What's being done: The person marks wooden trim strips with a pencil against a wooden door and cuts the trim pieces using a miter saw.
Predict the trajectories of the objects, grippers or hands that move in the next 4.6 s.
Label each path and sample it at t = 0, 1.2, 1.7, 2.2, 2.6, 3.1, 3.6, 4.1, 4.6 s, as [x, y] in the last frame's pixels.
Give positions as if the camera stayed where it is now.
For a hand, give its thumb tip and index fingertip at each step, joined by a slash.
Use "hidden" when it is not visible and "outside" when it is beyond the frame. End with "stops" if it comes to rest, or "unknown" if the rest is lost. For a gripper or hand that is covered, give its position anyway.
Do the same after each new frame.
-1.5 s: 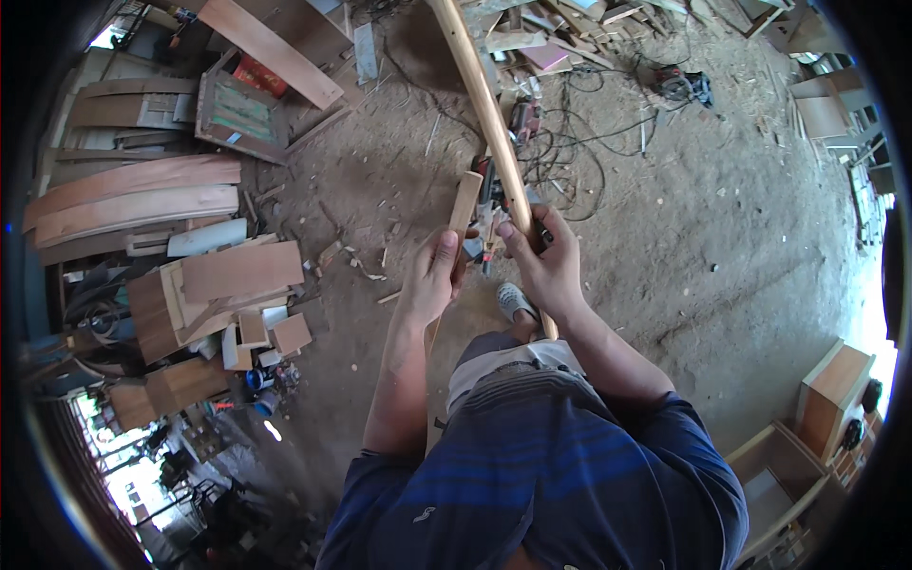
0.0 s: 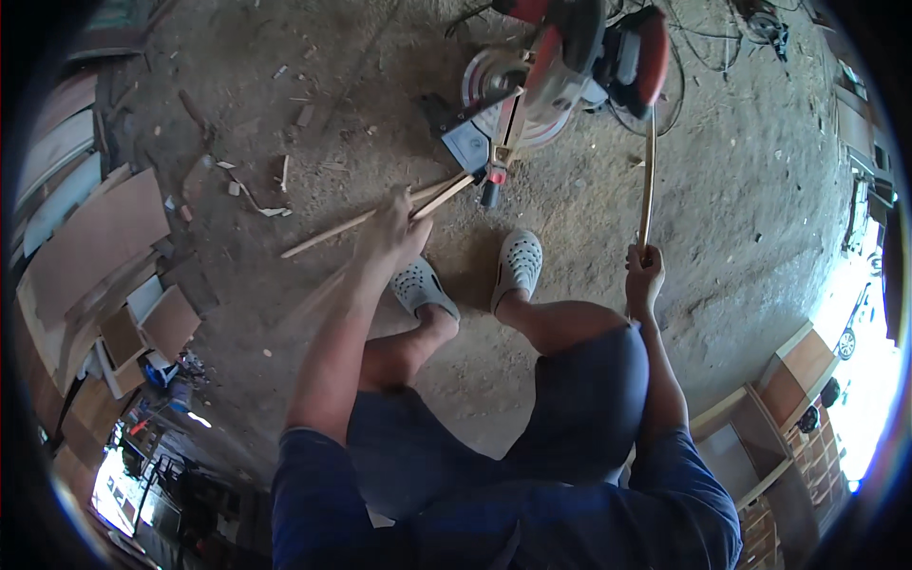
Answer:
wooden trim strip: [373, 251] [421, 157] [420, 160] [395, 179] [398, 174] [405, 175] [427, 171] [436, 153] [440, 150]
wooden trim strip: [646, 221] [582, 200] [544, 211] stops
red and black miter saw: [556, 71] [556, 71] [556, 71] [556, 71] [556, 71] [556, 71] [556, 71] [556, 71] [571, 59]
left hand: [424, 215]/[407, 206] [476, 142]/[486, 124] [472, 137]/[475, 125] [414, 179]/[420, 160] [420, 176]/[425, 158] [422, 177]/[426, 159] [453, 167]/[459, 146] [474, 144]/[478, 127] [480, 137]/[484, 117]
right hand: [633, 246]/[638, 248] [562, 222]/[566, 212] [567, 153]/[571, 141] [526, 93]/[534, 89] [527, 89]/[536, 89] [513, 101]/[524, 101] [539, 135]/[547, 139] [573, 156]/[577, 156] [666, 8]/[669, 5]

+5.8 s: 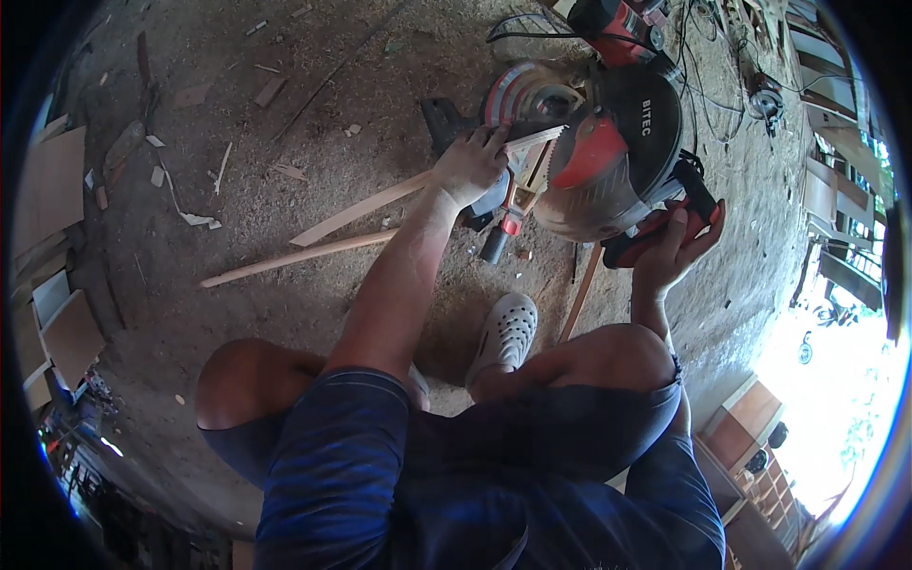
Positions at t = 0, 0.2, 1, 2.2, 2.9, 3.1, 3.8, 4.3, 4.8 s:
right hand: [681, 213]/[714, 201] [674, 218]/[711, 210] [732, 222]/[690, 192] [720, 225]/[665, 221] [718, 226]/[661, 220] stops

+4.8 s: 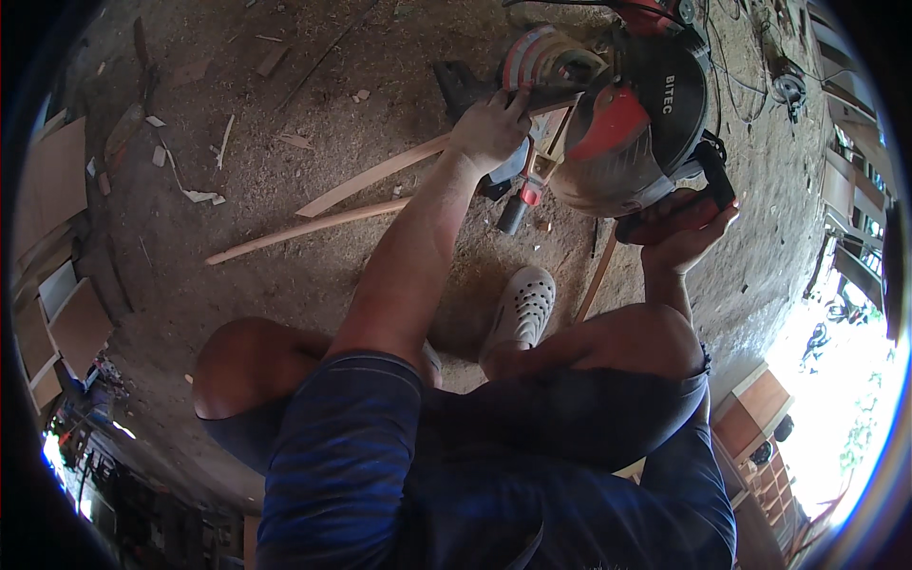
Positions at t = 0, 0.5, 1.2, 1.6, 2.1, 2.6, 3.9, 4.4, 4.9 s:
red and black miter saw: [627, 120] [626, 121] [621, 125] [620, 122] [620, 124] [618, 125] [612, 126] [637, 119] [658, 95]
right hand: [742, 211]/[693, 196] [740, 214]/[692, 196] [734, 215]/[685, 197] [732, 217]/[680, 198] [728, 219]/[675, 201] [726, 222]/[672, 202] [709, 224]/[663, 197] [750, 206]/[692, 181] [776, 123]/[748, 115]

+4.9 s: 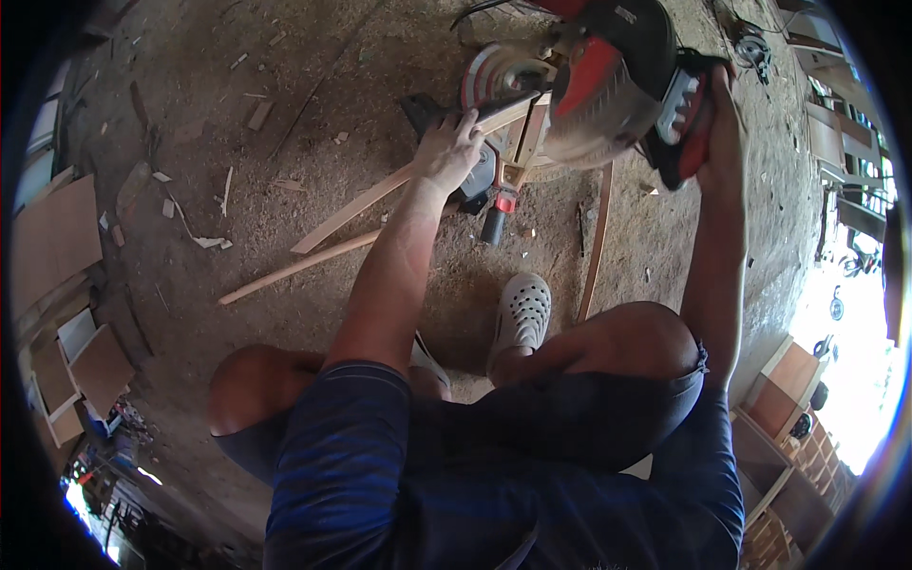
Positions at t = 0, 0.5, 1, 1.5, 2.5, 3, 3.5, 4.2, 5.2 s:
wooden trim strip: [416, 168] [386, 189] [371, 201] [469, 211] [447, 266] [430, 269] [434, 262] stops
wooden trim strip: [598, 242] [598, 242] [598, 242] [597, 232] [598, 236] [623, 213] [686, 213] [600, 163] [431, 149]
red and black miter saw: [601, 80] [614, 58] stops
left hand: [474, 146]/[477, 126] [423, 167]/[425, 149] [408, 181]/[406, 172] [496, 217]/[495, 205] [501, 269]/[502, 245] [474, 275]/[470, 257] [582, 291]/[570, 261] [518, 204]/[506, 190] [454, 153]/[463, 133]
right hand: [721, 73]/[696, 76] [708, 3]/[689, 6] [691, 127]/[681, 119] [591, 235]/[598, 229] [595, 237]/[600, 226] [614, 211]/[617, 206] [677, 202]/[667, 193] [579, 168]/[566, 167] [709, 145]/[699, 132]

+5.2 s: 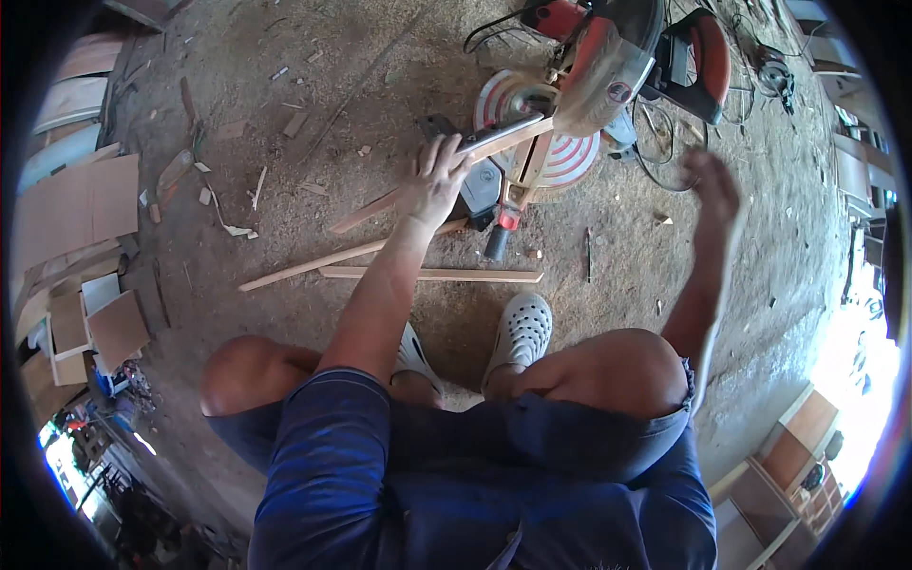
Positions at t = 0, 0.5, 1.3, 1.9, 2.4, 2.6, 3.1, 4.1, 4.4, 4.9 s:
wooden trim strip: [442, 168] [442, 175] [437, 186] stops
red and black miter saw: [603, 68] [614, 70] [581, 109] [568, 117] [563, 123] stops
right hand: [700, 160]/[694, 150] [695, 16]/[689, 27] [730, 103]/[688, 105] [717, 140]/[670, 155] [711, 161]/[662, 169] [707, 165]/[659, 173] [706, 176]/[656, 182] stops

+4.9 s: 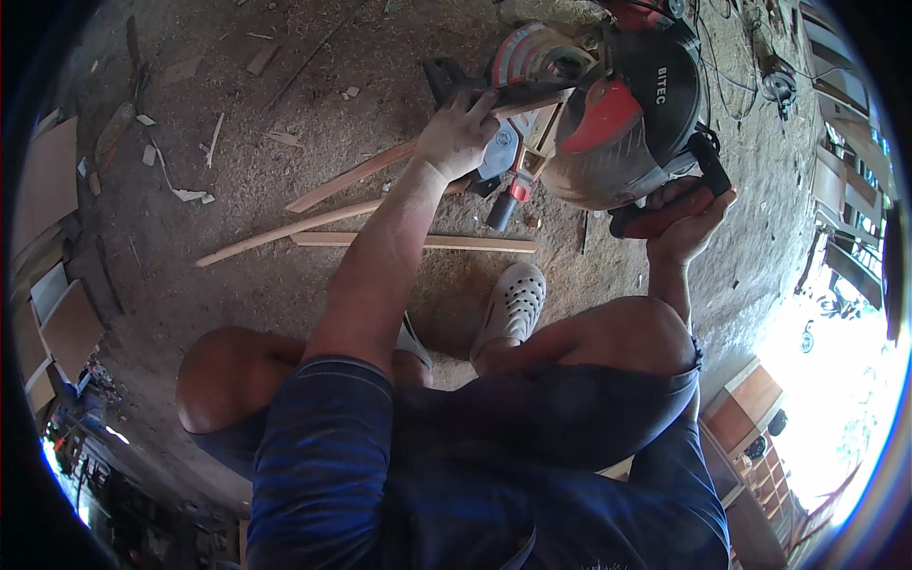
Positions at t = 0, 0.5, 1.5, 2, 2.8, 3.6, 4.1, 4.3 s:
wooden trim strip: [428, 141] [428, 142] [428, 141] [428, 140] [430, 141] [434, 135] [424, 142] [400, 150]
red and black miter saw: [620, 117] [621, 118] [614, 122] [612, 122] [604, 124] [639, 111] [624, 69] [616, 52]
left hand: [484, 132]/[484, 123] [484, 133]/[485, 122] [484, 132]/[489, 120] [485, 135]/[489, 123] [487, 133]/[494, 119] [481, 127]/[491, 114] [453, 130]/[462, 111] [429, 124]/[427, 121]
right hand: [736, 196]/[685, 187] [737, 196]/[687, 185] [726, 202]/[676, 188] [721, 206]/[673, 190] [706, 216]/[660, 194] [772, 129]/[728, 124] [747, 48]/[753, 54] [742, 30]/[747, 37]

